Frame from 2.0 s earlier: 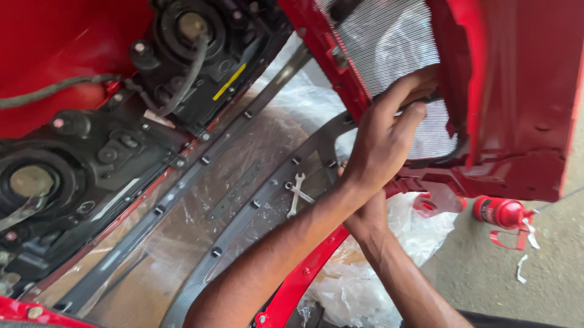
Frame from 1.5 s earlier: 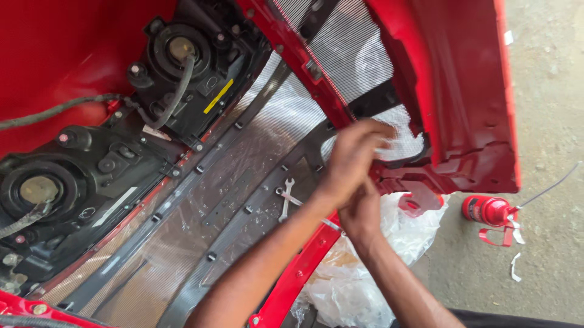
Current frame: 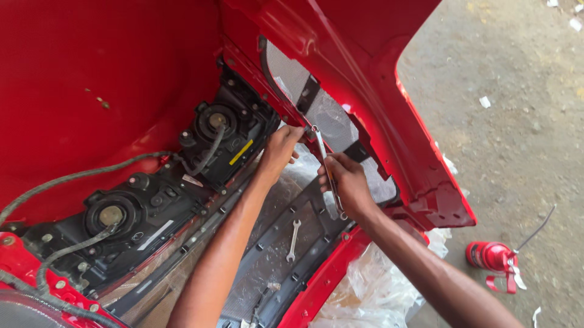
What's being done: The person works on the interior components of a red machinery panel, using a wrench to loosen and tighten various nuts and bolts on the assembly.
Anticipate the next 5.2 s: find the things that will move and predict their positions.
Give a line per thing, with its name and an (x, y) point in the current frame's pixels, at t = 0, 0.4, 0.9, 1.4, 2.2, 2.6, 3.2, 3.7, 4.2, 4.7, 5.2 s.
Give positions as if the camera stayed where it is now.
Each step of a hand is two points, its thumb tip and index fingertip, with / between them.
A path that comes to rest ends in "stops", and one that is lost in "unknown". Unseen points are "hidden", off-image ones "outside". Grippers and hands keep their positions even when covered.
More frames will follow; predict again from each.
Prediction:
silver ring spanner with yellow band: (328, 173) (329, 174) (309, 175) (289, 175) (324, 174) (284, 157) (298, 167) (324, 177) (283, 166) (269, 132) (319, 176)
left hand: (299, 132)/(302, 137) (313, 134)/(302, 137) (316, 135)/(309, 140) (312, 129)/(304, 132) (299, 140)/(303, 138) (302, 155)/(306, 140) (298, 144)/(301, 138) (302, 146)/(306, 141) (304, 162)/(302, 151) (287, 145)/(289, 136) (300, 146)/(303, 142)
right hand: (329, 160)/(322, 160) (330, 166)/(322, 168) (270, 175)/(262, 168) (289, 181)/(280, 179) (324, 163)/(315, 163) (297, 145)/(288, 144) (305, 152)/(296, 151) (322, 163)/(313, 165) (298, 153)/(288, 151) (284, 132)/(275, 130) (321, 164)/(311, 171)

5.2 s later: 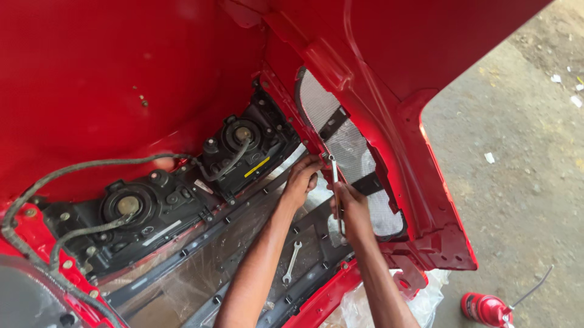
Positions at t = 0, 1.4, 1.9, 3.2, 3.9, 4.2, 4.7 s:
silver ring spanner with yellow band: (337, 195) (338, 217) (339, 215) (339, 214) (338, 213) (338, 212) (338, 202)
left hand: (321, 163)/(324, 159) (334, 157)/(331, 150) (335, 159)/(334, 154) (335, 162)/(330, 152) (337, 161)/(334, 153) (335, 160)/(335, 152) (329, 154)/(330, 148)
right hand: (341, 184)/(330, 189) (341, 199)/(331, 199) (343, 197)/(332, 198) (343, 196)/(332, 197) (342, 195)/(332, 195) (342, 195)/(332, 195) (342, 186)/(328, 184)

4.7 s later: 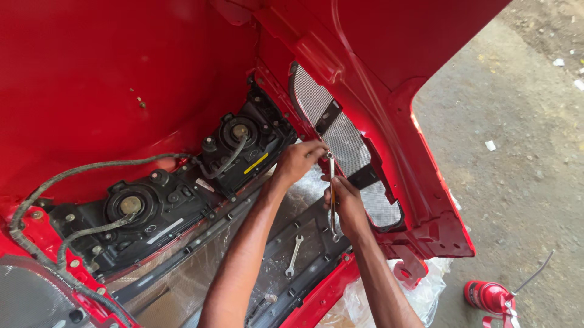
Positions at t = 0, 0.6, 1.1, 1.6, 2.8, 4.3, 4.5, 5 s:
silver ring spanner with yellow band: (332, 197) (344, 185) (322, 190) (322, 191) (336, 191) (289, 138) (283, 147) (333, 191)
left hand: (321, 150)/(322, 144) (326, 149)/(319, 158) (310, 156)/(315, 151) (307, 164)/(318, 153) (311, 163)/(319, 153) (298, 167)/(305, 163) (304, 169)/(304, 158) (312, 174)/(319, 171)
right hand: (335, 180)/(322, 180) (347, 186)/(340, 189) (325, 187)/(318, 187) (327, 182)/(318, 180) (336, 186)/(326, 188) (304, 144)/(295, 141) (303, 148)/(296, 144) (332, 178)/(325, 182)

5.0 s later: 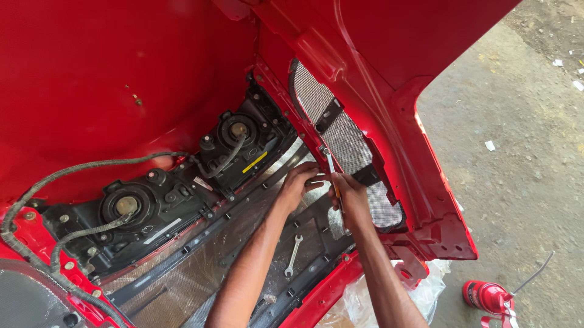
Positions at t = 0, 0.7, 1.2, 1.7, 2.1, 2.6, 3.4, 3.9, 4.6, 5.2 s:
silver ring spanner with yellow band: (336, 189) (323, 189) (296, 169) (325, 185) (338, 189) (294, 139) (342, 188) (301, 169) (294, 144) (333, 192)
left hand: (314, 171)/(321, 168) (315, 172)/(320, 170) (313, 166)/(318, 161) (316, 171)/(325, 170) (318, 169)/(326, 165) (313, 171)/(313, 159) (319, 175)/(326, 171) (315, 174)/(320, 166) (314, 174)/(315, 162) (320, 171)/(328, 169)
right hand: (335, 175)/(327, 180) (327, 170)/(317, 173) (314, 159)/(305, 158) (330, 169)/(319, 170) (340, 174)/(331, 180) (310, 143)/(299, 141) (336, 175)/(329, 176) (314, 159)/(305, 160) (311, 149)/(301, 146) (336, 178)/(326, 181)

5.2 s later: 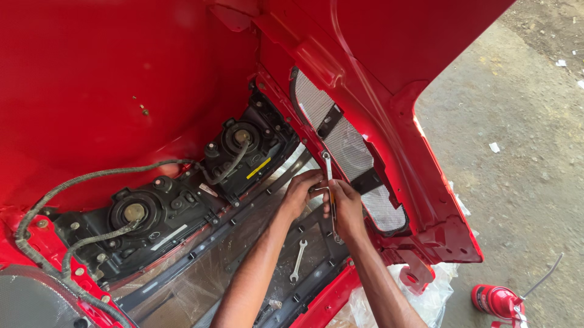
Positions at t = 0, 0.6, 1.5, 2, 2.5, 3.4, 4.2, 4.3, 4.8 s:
silver ring spanner with yellow band: (331, 196) (290, 153) (326, 195) (308, 184) (342, 193) (337, 201) (293, 177) (295, 138) (334, 199)
left hand: (319, 176)/(327, 174) (311, 177)/(313, 165) (312, 176)/(320, 170) (314, 182)/(316, 173) (317, 178)/(326, 173) (319, 179)/(328, 175) (314, 179)/(319, 171) (314, 181)/(316, 171) (320, 180)/(329, 179)
right hand: (334, 182)/(324, 186) (306, 154)/(299, 153) (329, 177)/(322, 176) (319, 170)/(310, 173) (341, 181)/(333, 185) (340, 189)/(329, 189) (311, 166)/(301, 166) (305, 145)/(295, 142) (336, 186)/(326, 187)

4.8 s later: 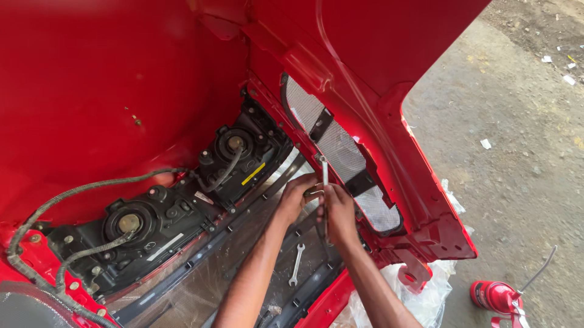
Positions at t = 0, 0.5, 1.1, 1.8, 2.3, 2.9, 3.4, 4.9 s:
silver ring spanner with yellow band: (326, 199) (308, 197) (324, 200) (284, 140) (333, 197) (296, 191) (322, 197) (333, 199)
left hand: (313, 181)/(321, 179) (311, 180)/(317, 174) (311, 183)/(319, 180) (308, 180)/(305, 165) (311, 181)/(322, 177) (309, 185)/(311, 173) (313, 184)/(319, 180) (312, 178)/(323, 176)
right hand: (327, 186)/(318, 186) (316, 179)/(308, 177) (325, 188)/(316, 188) (295, 143)/(288, 140) (335, 189)/(327, 190) (308, 176)/(298, 174) (324, 186)/(314, 186) (334, 188)/(327, 191)

